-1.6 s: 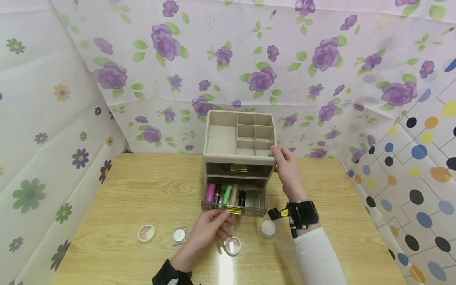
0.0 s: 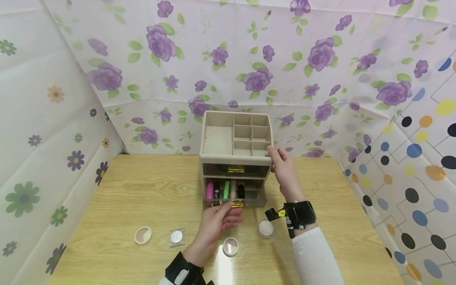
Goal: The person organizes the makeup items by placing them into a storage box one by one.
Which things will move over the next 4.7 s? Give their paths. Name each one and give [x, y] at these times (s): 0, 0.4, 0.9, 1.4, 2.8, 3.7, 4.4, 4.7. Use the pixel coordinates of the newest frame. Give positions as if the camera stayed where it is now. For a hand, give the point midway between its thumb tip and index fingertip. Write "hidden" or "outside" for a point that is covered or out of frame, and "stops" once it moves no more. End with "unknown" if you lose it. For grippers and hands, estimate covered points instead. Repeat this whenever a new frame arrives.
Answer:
translucent lipstick drawer with gold handle: [234, 196] [235, 193] [234, 188] [235, 184] stops
translucent powder compact drawer with gold handle: hidden hidden hidden [243, 194] [235, 194] [232, 203] [232, 207] [232, 207]
left hand: [233, 203] [233, 197] [232, 189] [230, 183] [230, 195] [229, 209] [230, 215] [230, 216]

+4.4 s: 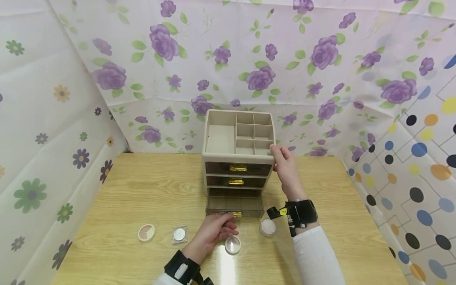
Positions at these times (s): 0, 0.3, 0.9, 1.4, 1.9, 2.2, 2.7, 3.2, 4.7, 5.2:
round cream-rimmed makeup palette: [146, 232] [146, 232] [146, 232] [146, 232] [147, 232] [148, 231] [148, 230] [154, 223] [224, 203] [220, 206]
left hand: [233, 214] [232, 215] [208, 219] [154, 211] [155, 225] [154, 228] [154, 226] [160, 218] [227, 201] [215, 202]

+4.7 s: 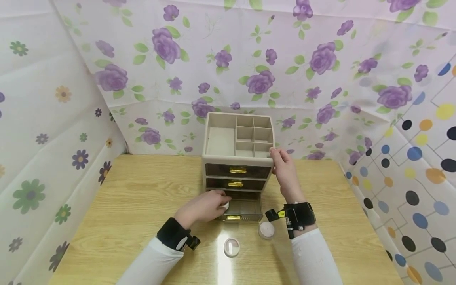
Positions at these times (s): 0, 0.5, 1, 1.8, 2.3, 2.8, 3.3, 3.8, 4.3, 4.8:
round cream-rimmed makeup palette: [224, 205] [220, 207] [217, 208] stops
left hand: [227, 203] [215, 204] [217, 205] [217, 206] [223, 203] [198, 200] [182, 225] [183, 230] stops

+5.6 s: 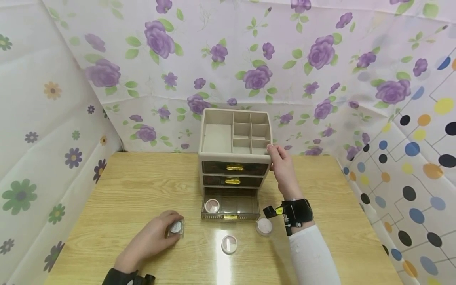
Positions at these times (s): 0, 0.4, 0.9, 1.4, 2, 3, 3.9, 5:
clear square compact with white powder: [176, 227] [183, 221] [198, 214] [217, 208] [226, 205] [227, 207] stops
left hand: [180, 225] [188, 219] [203, 213] [222, 206] [229, 203] [227, 209] [228, 203] [198, 139]

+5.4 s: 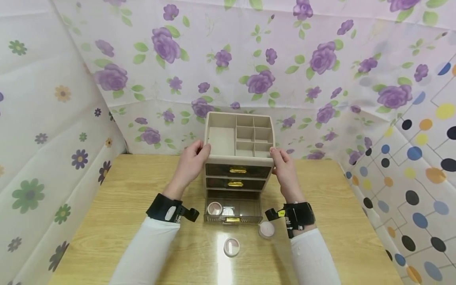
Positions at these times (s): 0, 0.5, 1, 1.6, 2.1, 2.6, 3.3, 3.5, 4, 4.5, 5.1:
round pale pink powder jar: [266, 230] [266, 230] [266, 230] [266, 229] [266, 229] [267, 230] [269, 216] [263, 210] [244, 206] [240, 208] [239, 211]
right hand: [267, 152] [267, 151] [272, 179] [259, 225] [258, 226] [259, 227] [261, 209] [256, 205] [237, 204] [234, 207] [233, 208]

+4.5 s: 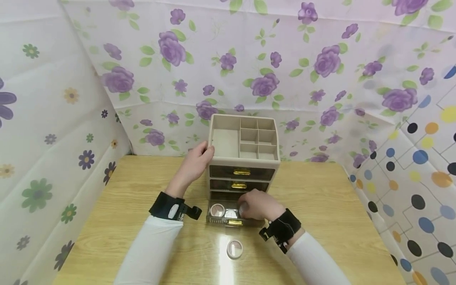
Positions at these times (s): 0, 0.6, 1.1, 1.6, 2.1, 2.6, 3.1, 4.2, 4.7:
round clear-lidded pink makeup palette: [234, 249] [234, 249] [234, 249] [234, 249] [234, 249] [232, 251] [233, 253] [235, 238] [237, 212]
right hand: [238, 209] [237, 209] [239, 208] [234, 206] [228, 227] [224, 251] [225, 251] [224, 236] [228, 208]

